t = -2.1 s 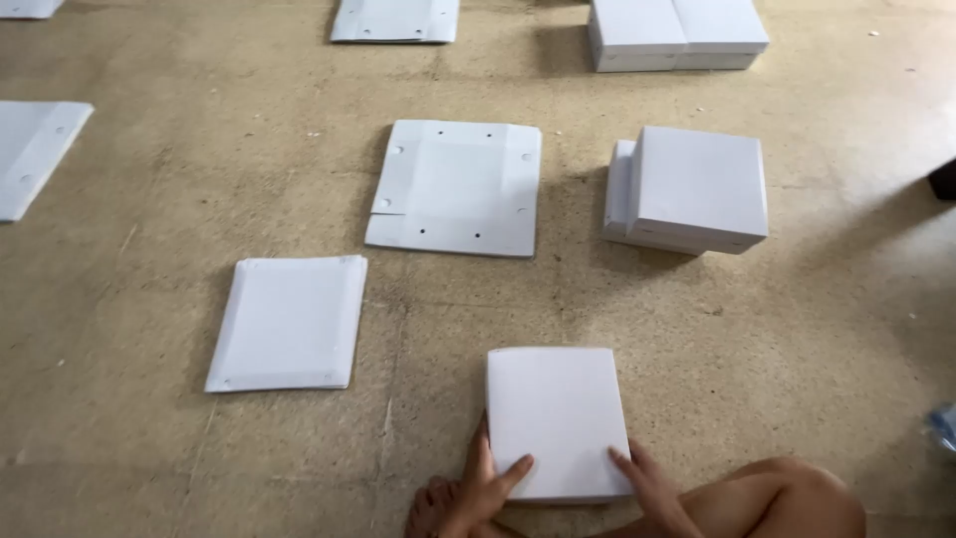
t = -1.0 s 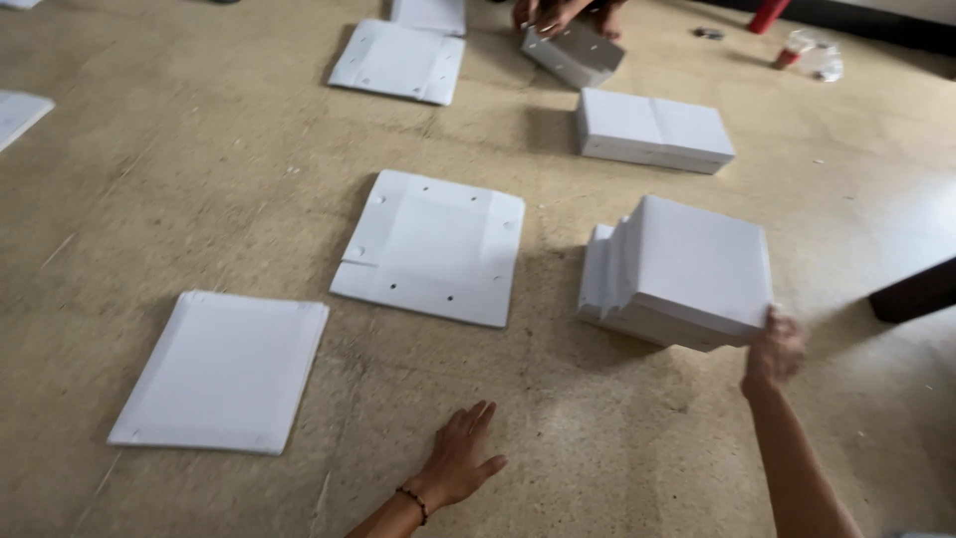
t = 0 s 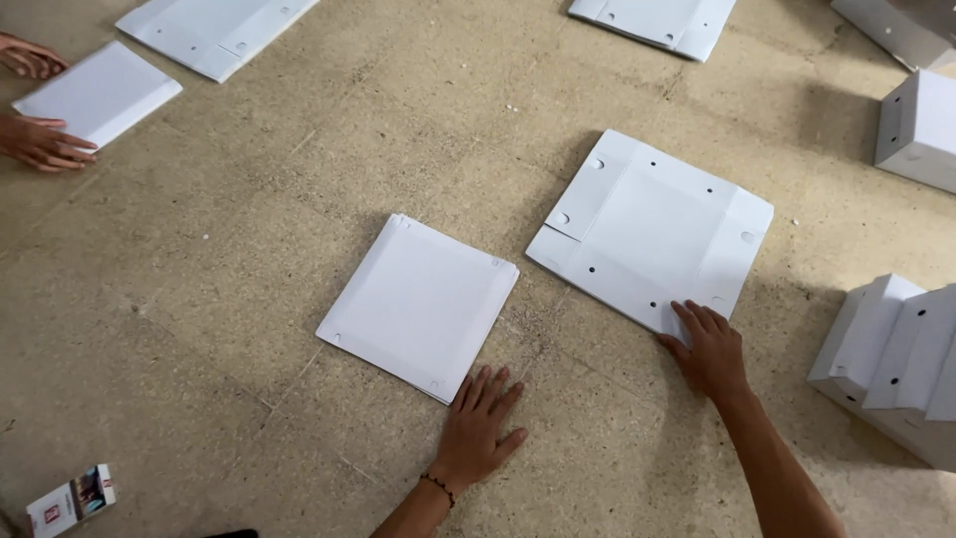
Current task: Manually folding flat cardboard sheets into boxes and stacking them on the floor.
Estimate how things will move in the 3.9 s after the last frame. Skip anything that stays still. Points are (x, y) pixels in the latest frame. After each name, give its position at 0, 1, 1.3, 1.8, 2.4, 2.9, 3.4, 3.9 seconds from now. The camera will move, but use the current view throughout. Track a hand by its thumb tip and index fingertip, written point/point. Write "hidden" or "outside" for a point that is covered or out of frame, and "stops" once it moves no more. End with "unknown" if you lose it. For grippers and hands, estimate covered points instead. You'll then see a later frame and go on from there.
white and grey cardboard box blank: (653, 232) (660, 239) (693, 217) outside (564, 529) outside outside outside
white and grey cardboard box blank: hidden hidden (692, 242) outside outside outside outside (670, 262)
left hand: (526, 429)/(518, 383) (585, 302)/(562, 254) (677, 314)/(697, 240) (897, 426)/outside (405, 400)/(388, 390) (415, 481)/(409, 459) (351, 472)/(352, 449) (483, 476)/(466, 444)
right hand: (660, 337)/(676, 303) (721, 324)/(727, 325) (800, 272)/(799, 278) outside outside outside outside (632, 313)/(617, 272)

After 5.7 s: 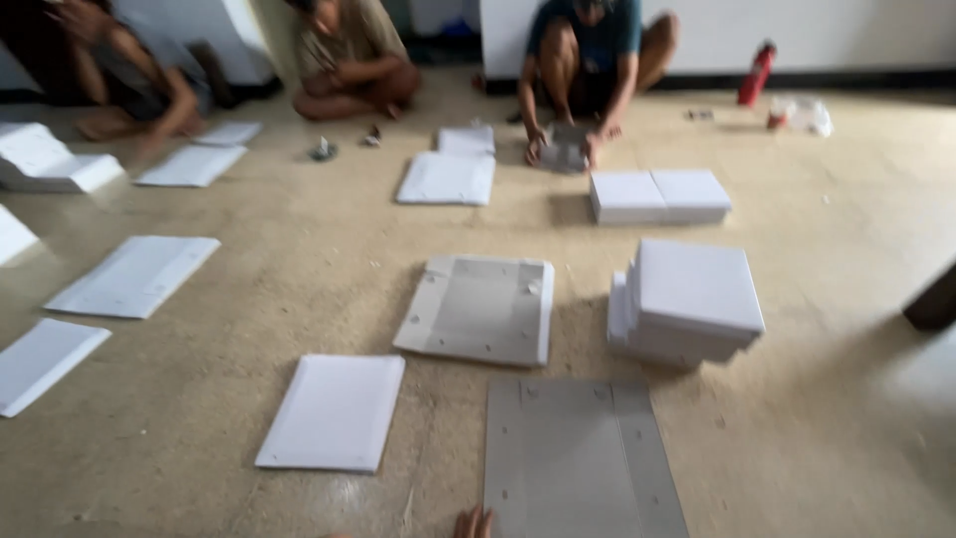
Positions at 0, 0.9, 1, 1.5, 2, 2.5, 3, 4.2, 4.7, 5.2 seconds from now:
white and grey cardboard box blank: (577, 463) (577, 463) (577, 463) (540, 428) (564, 418) (555, 418) (568, 422) (601, 437) (595, 447) (573, 420)

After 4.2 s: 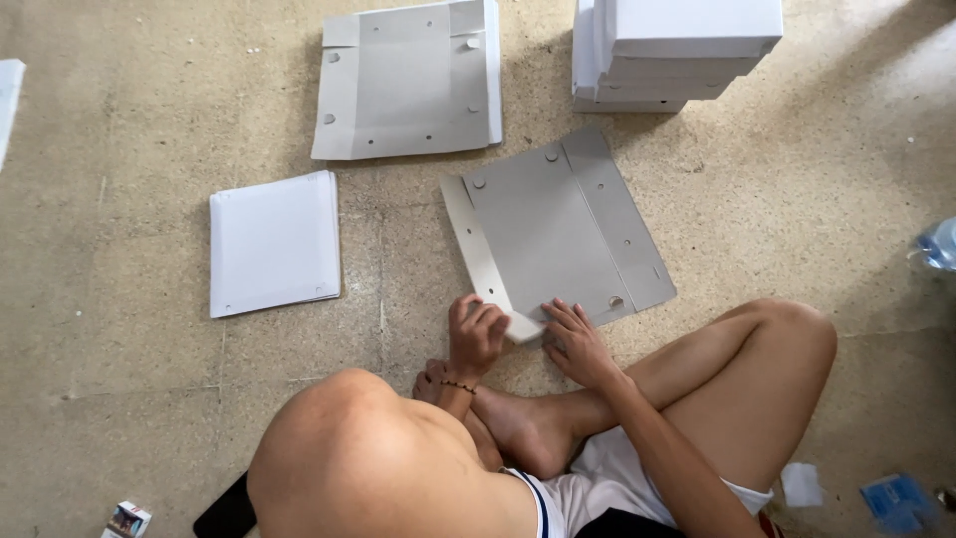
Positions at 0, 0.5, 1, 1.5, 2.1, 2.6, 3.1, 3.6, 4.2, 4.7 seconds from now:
white and grey cardboard box blank: (556, 232) (549, 247) (528, 220) (503, 200) (520, 216) (492, 230) (465, 227) (464, 225) (453, 218) (424, 243)
left hand: (511, 317)/(501, 317) (521, 323)/(501, 287) (518, 305)/(513, 276) (493, 234)/(469, 200) (531, 299)/(510, 257) (522, 305)/(506, 266) (523, 312)/(535, 281) (531, 319)/(544, 299) (530, 324)/(535, 286) (436, 324)/(454, 290)
right hand: (545, 348)/(537, 326) (550, 366)/(539, 320) (525, 352)/(522, 311) (520, 355)/(517, 312) (552, 320)/(555, 288) (571, 277)/(580, 259) (541, 290)/(546, 273) (524, 221)/(532, 220) (519, 236)/(529, 193) (587, 283)/(581, 253)

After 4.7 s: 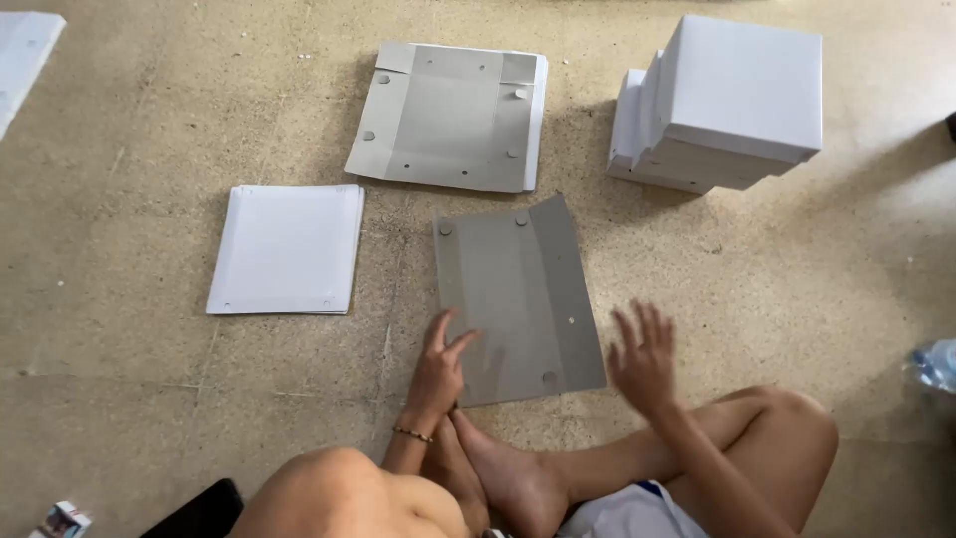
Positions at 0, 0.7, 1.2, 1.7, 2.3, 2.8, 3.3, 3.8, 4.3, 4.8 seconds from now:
white and grey cardboard box blank: (511, 306) (504, 309) (504, 304) (507, 301) (509, 304) (548, 296) (546, 308) (559, 314) (546, 309) (540, 304)
left hand: (451, 360)/(475, 328) (500, 415)/(495, 352) (487, 360)/(479, 358) (493, 356)/(487, 339) (502, 370)/(489, 340) (503, 360)/(498, 329) (511, 383)/(511, 344) (496, 379)/(516, 343) (497, 375)/(517, 339) (507, 374)/(514, 338)
right hand: (611, 344)/(610, 313) (544, 413)/(544, 347) (550, 353)/(561, 353) (541, 327)/(559, 318) (534, 377)/(540, 338) (499, 347)/(529, 326) (615, 343)/(641, 327) (609, 338)/(620, 321) (581, 328)/(591, 307) (532, 313)/(558, 284)

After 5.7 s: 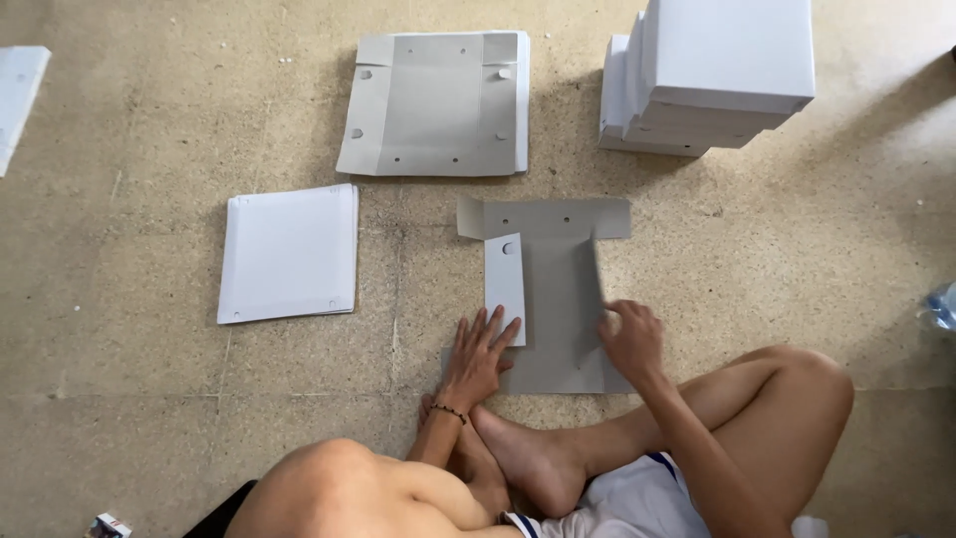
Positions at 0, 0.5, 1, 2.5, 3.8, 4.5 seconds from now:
white and grey cardboard box blank: (551, 293) (553, 289) (560, 278) (570, 284) (521, 275) (543, 276)
left hand: (511, 362)/(518, 321) (482, 338)/(475, 317) (483, 337)/(479, 327) (542, 382)/(545, 376) (556, 353)/(565, 336) (577, 339)/(590, 326)
right hand: (600, 322)/(606, 307) (618, 323)/(634, 300) (562, 371)/(560, 335) (594, 351)/(593, 346) (567, 365)/(564, 360) (604, 346)/(601, 343)

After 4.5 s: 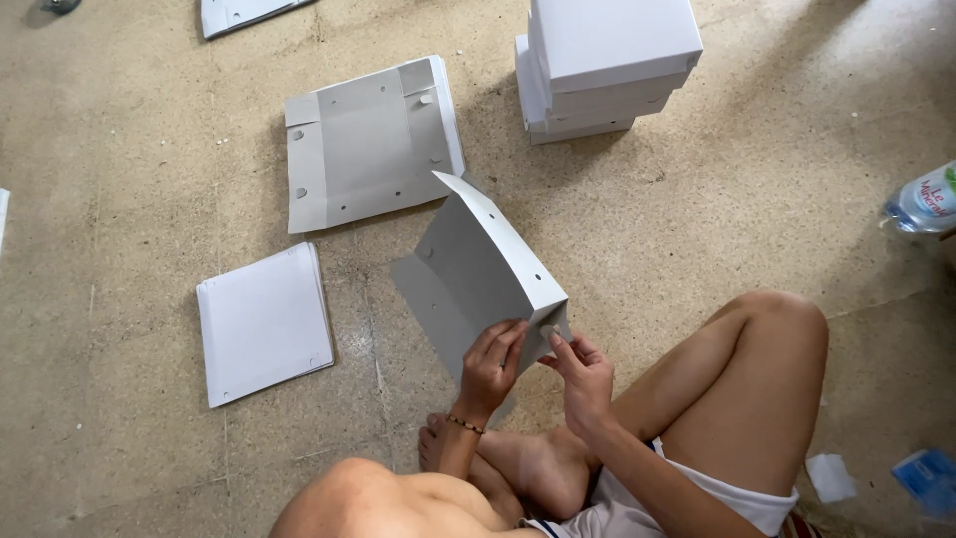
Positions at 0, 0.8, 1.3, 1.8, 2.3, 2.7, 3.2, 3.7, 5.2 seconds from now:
white and grey cardboard box blank: (478, 284) (477, 287) (476, 287) (468, 291) (466, 300) (483, 314) (508, 305) (505, 296) (511, 287)
left hand: (521, 336)/(529, 321) (529, 343)/(539, 330) (531, 347)/(540, 335) (549, 360)/(542, 330) (552, 345)/(553, 337) (552, 374)/(551, 364) (499, 456)/(489, 407) (503, 401)/(505, 391) (532, 349)/(538, 344)
right hand: (552, 337)/(551, 334) (552, 333)/(554, 342) (543, 339)/(550, 348) (567, 341)/(556, 329) (573, 366)/(588, 323) (579, 371)/(573, 357) (617, 326)/(614, 326) (541, 369)/(532, 359) (561, 373)/(557, 374)

